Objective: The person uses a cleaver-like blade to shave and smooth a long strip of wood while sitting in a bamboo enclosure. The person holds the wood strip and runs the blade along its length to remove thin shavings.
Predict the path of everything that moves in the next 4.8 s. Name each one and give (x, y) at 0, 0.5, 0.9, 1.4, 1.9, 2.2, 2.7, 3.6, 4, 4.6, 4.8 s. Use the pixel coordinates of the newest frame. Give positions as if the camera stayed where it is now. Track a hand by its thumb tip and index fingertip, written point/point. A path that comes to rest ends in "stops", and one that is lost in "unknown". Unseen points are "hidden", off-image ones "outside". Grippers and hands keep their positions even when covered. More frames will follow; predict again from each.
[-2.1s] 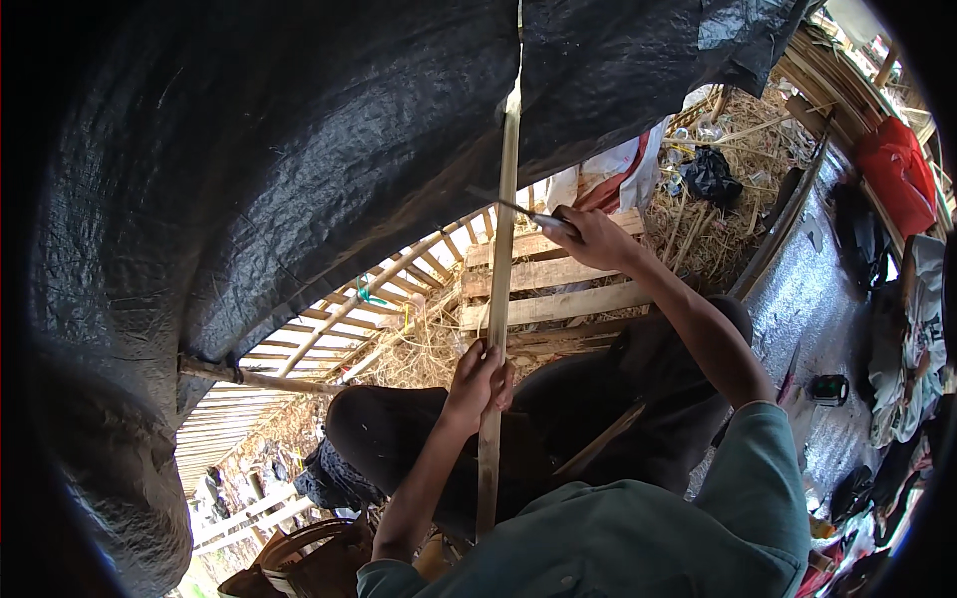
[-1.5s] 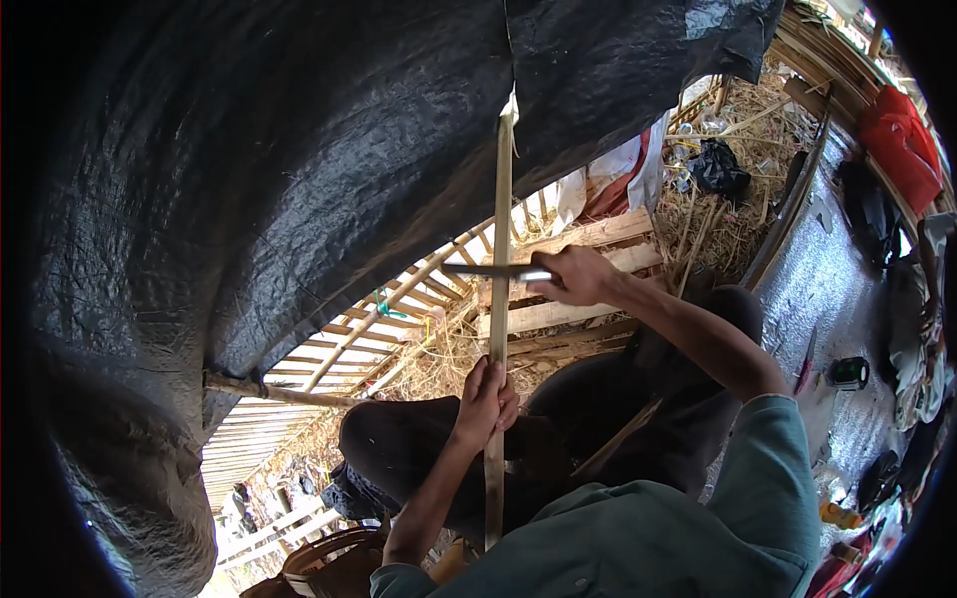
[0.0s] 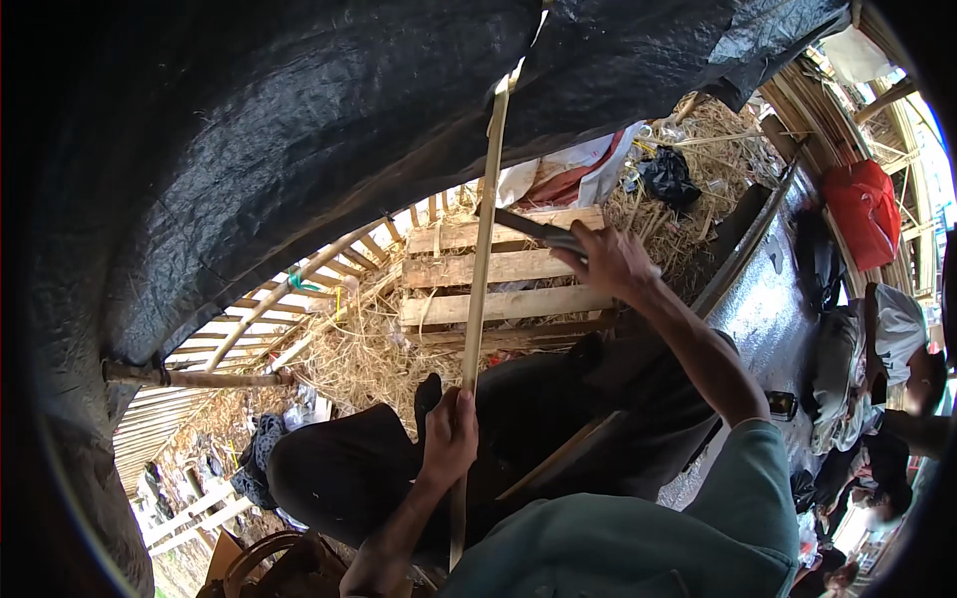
long bamboo strip: (476, 317) (485, 300) (496, 295) (476, 303) (476, 306) (471, 305) (463, 310) (447, 305) (445, 303) (482, 300) (511, 334)
cleaver with metal handle: (550, 235) (582, 217) (536, 184) (514, 182) (575, 151) (623, 142) (732, 143) (601, 155) (579, 161) (571, 162) (598, 154)
left hand: (469, 387)/(473, 409) (481, 387)/(475, 395) (494, 389)/(490, 399) (473, 385)/(473, 397) (475, 376)/(472, 388) (466, 372)/(465, 381) (463, 376)/(454, 382) (480, 265)/(448, 245) (471, 259)/(458, 266) (470, 290)/(494, 317) (494, 347)/(515, 372)
right hand: (556, 246)/(576, 230) (576, 231)/(579, 234) (512, 216)/(531, 220) (494, 203)/(508, 213) (543, 138)/(547, 149) (598, 107)/(597, 120) (714, 109)/(702, 118) (598, 168)/(606, 153) (573, 171)/(588, 148) (571, 179)/(586, 163) (576, 160)/(584, 142)

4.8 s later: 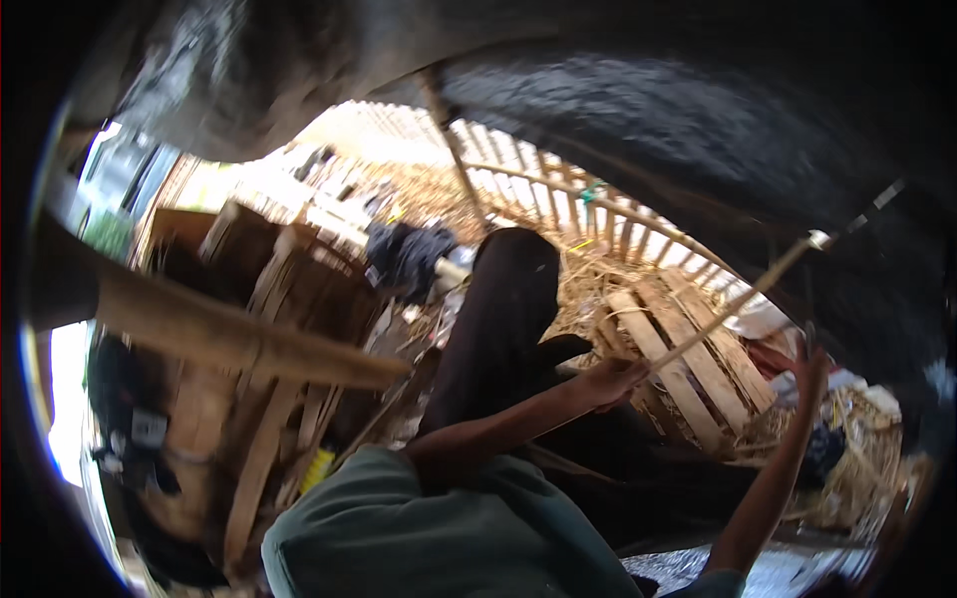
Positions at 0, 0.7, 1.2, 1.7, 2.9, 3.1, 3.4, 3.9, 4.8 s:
long bamboo strip: (665, 359) (678, 365) (648, 360) (704, 348) (631, 340) (636, 349) (628, 315) (651, 341) (660, 338)
cleaver with metal handle: (809, 341) (817, 330) (799, 312) (792, 317) (811, 302) (820, 307) (788, 345) (712, 344) (758, 356)
left hand: (650, 352)/(638, 383) (688, 352)/(679, 379) (590, 388)/(585, 405) (651, 378)/(653, 397) (508, 387)/(504, 414) (593, 362)/(582, 390) (636, 316)/(619, 330) (635, 344)/(625, 356) (639, 350)/(631, 360)
right hand: (795, 327)/(809, 326) (800, 338)/(813, 331) (787, 304)/(796, 318) (784, 308)/(790, 322) (801, 301)/(810, 314) (813, 308)/(816, 318) (772, 361)/(783, 360) (698, 352)/(714, 358) (764, 339)/(744, 358)

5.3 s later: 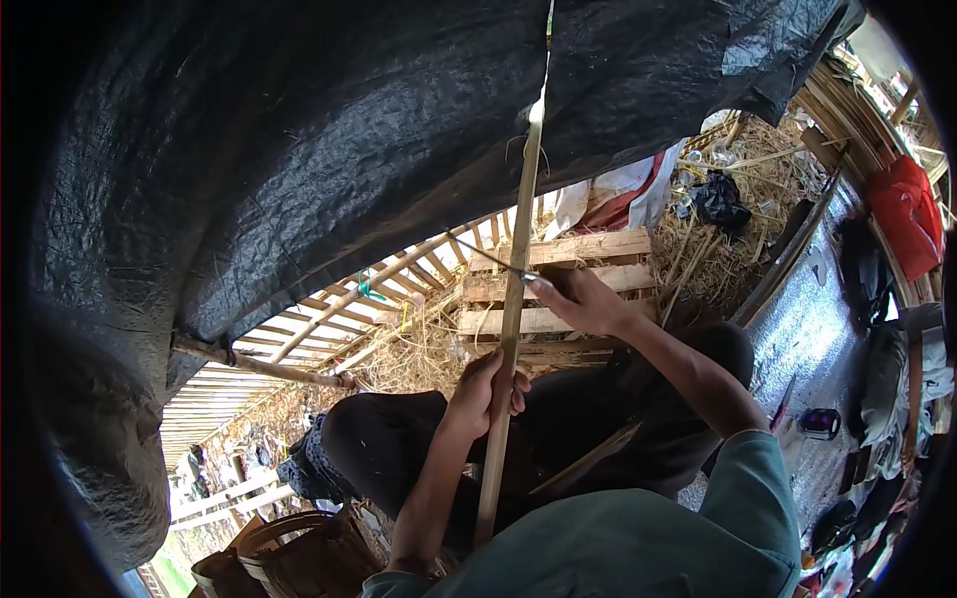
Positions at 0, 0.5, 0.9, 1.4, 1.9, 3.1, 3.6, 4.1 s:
long bamboo strip: (511, 321) (485, 326) (482, 339) (493, 325) (487, 319) (485, 325) (482, 327) (492, 327)
cleaver with metal handle: (526, 275) (526, 285) (546, 254) (540, 248) (539, 240) (581, 199) (571, 227) (599, 215)
left hand: (498, 344)/(514, 358) (475, 341)/(493, 338) (475, 334)/(488, 336) (495, 338)/(492, 320) (481, 340)/(492, 349) (469, 345)/(481, 347) (472, 338)/(489, 341) (484, 337)/(503, 340)
right hand: (535, 278)/(549, 287) (528, 302)/(551, 269) (553, 271)/(579, 252) (538, 263)/(557, 257) (541, 251)/(556, 248) (559, 213)/(579, 214) (568, 232)/(589, 243) (598, 220)/(610, 233)

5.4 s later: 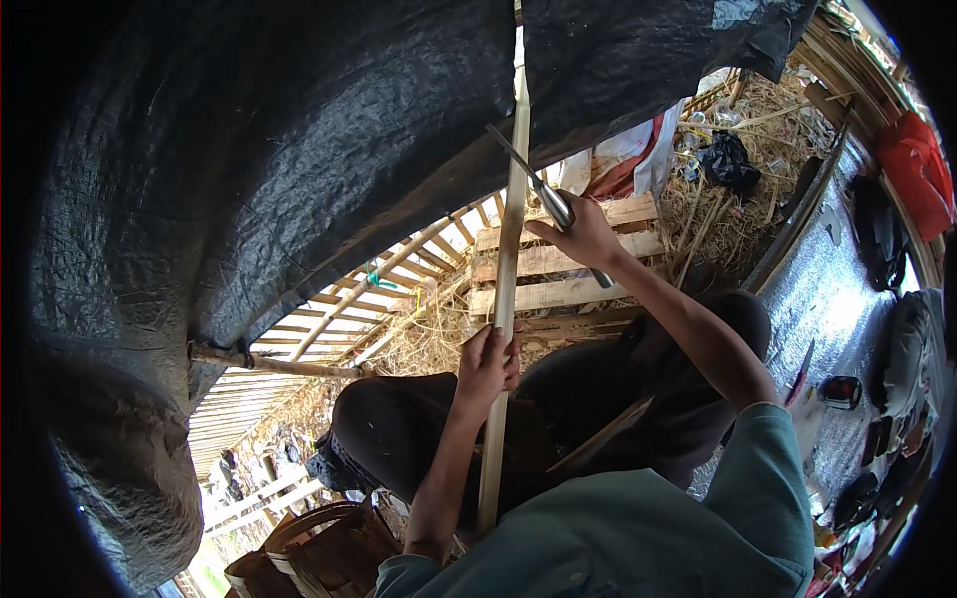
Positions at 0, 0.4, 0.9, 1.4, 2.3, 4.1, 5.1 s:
long bamboo strip: (504, 306) (503, 307) (508, 308) (503, 308) (502, 312) (562, 435) (373, 407)
cleaver with metal handle: (547, 196) (514, 193) (544, 164) (672, 118) (720, 123) (609, 106) (530, 140)
left hand: (501, 323)/(519, 322) (503, 325)/(519, 323) (504, 324)/(519, 323) (504, 327)/(517, 328) (502, 325)/(511, 334) (568, 477)/(581, 464) (381, 414)/(392, 401)
right hand: (530, 221)/(554, 213) (511, 212)/(519, 197) (519, 179)/(528, 189) (644, 86)/(651, 101) (708, 85)/(707, 97) (599, 68)/(608, 77) (503, 164)/(522, 175)

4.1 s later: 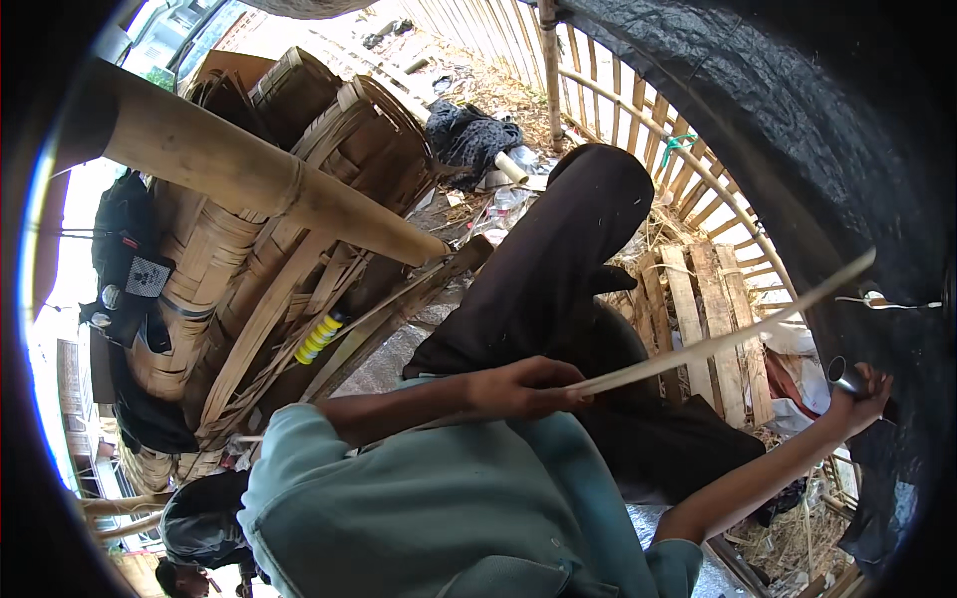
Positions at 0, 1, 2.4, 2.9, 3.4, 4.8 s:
long bamboo strip: (621, 378) (626, 176) (665, 94) (697, 131) (691, 143) (675, 167)
cleaver with metal handle: (860, 381) (857, 319) (846, 321) (832, 316) (810, 305) (643, 272)
left hand: (579, 393)/(585, 400) (625, 187)/(631, 196) (709, 75)/(716, 85) (698, 132)/(702, 152) (694, 135)/(688, 128) (602, 216)/(602, 241)
right hand: (887, 372)/(881, 380) (840, 295)/(830, 312) (829, 299)/(821, 308) (819, 294)/(812, 307) (793, 291)/(792, 302) (633, 282)/(670, 279)

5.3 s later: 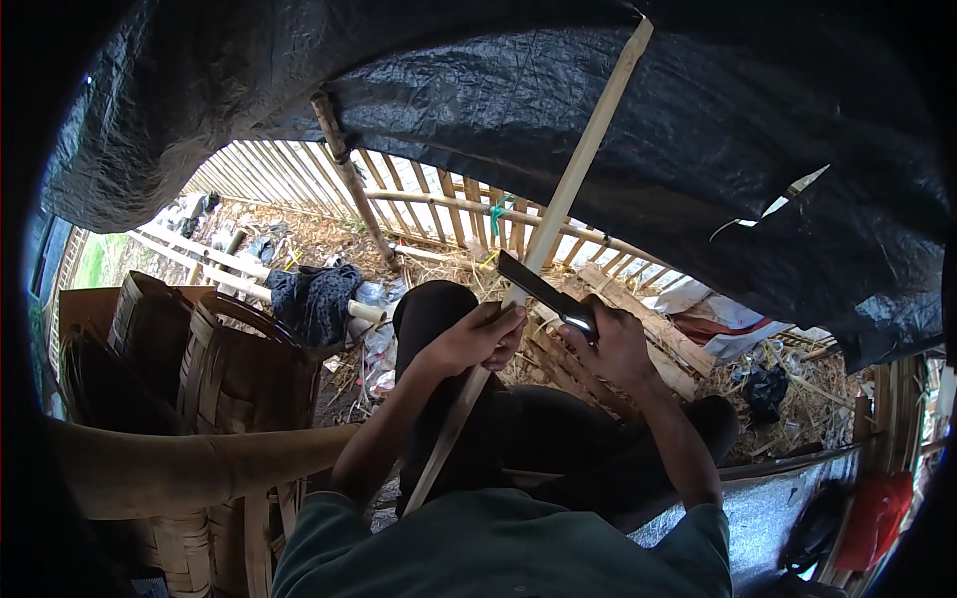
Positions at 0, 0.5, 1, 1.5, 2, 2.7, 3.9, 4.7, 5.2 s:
long bamboo strip: (534, 266) (530, 265) (534, 268) (540, 258) (547, 260) (547, 255) (553, 251) (556, 247) (544, 255)
cleaver with metal handle: (568, 309) (562, 300) (534, 304) (561, 296) (544, 314) (558, 288) (675, 138) (632, 169) (590, 290)
left hand: (521, 306)/(509, 331) (496, 329)/(501, 345) (517, 311)/(531, 306) (524, 297)/(523, 315) (526, 314)/(528, 324) (531, 307)/(530, 325) (534, 307)/(530, 322) (533, 310)/(524, 314) (531, 294)/(522, 298)
right hand: (562, 326)/(584, 308) (560, 313)/(581, 301) (530, 326)/(564, 301) (559, 301)/(591, 283) (549, 325)/(578, 289) (564, 292)/(589, 260) (651, 133)/(671, 151) (619, 180)/(647, 185) (584, 304)/(613, 280)

